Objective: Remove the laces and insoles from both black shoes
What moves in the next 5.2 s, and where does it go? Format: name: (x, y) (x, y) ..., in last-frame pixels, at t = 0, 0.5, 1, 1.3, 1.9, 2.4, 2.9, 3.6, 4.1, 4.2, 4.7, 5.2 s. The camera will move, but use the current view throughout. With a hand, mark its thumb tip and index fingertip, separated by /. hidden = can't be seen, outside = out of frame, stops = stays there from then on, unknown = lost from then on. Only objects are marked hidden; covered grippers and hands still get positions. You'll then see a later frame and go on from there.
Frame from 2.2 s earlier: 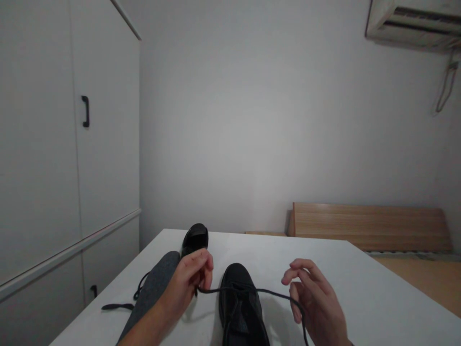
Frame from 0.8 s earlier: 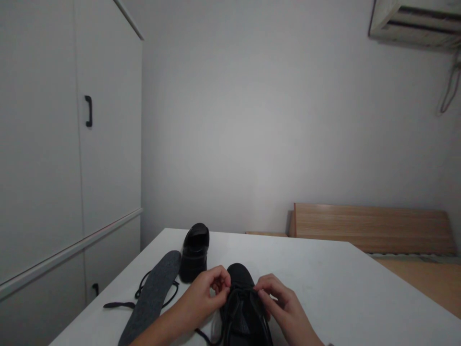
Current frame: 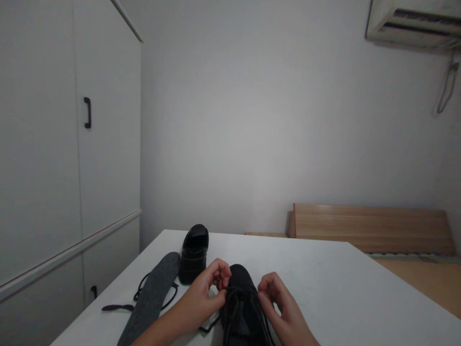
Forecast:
left hand: (226, 295)/(230, 281) (232, 285)/(228, 288) (225, 282)/(226, 282) (228, 285)/(225, 280) (226, 290)/(225, 297) (227, 267)/(225, 277) (222, 268)/(219, 279) (234, 284)/(238, 285) (230, 281)/(236, 287) (231, 280)/(235, 287) (224, 274)/(226, 279) (222, 279)/(219, 285)
right hand: (260, 290)/(258, 295) (259, 290)/(257, 294) (260, 290)/(263, 303) (265, 284)/(265, 295) (259, 300)/(261, 300) (281, 273)/(279, 278) (292, 270)/(286, 276) (288, 300)/(261, 299) (255, 287)/(250, 289) (254, 287)/(252, 292) (270, 283)/(270, 285) (273, 285)/(271, 286)

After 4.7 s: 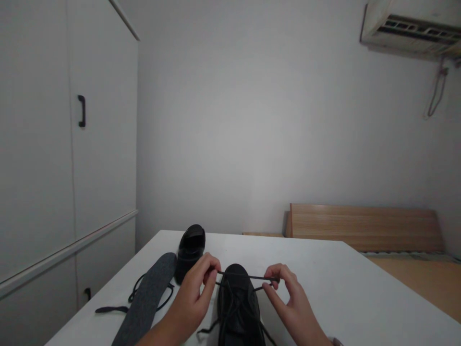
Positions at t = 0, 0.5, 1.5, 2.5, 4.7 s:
black leather shoe: (238, 309) (238, 309) (238, 309) (241, 300) (232, 276)
black shoelace: (239, 284) (239, 287) (203, 302) (170, 302) (170, 302)
left hand: (219, 274)/(221, 278) (217, 278)/(214, 285) (150, 233)/(150, 237) (228, 290)/(237, 299) (214, 281)/(221, 260)
right hand: (265, 282)/(265, 284) (269, 284)/(266, 286) (209, 236)/(211, 241) (231, 330)/outside unknown

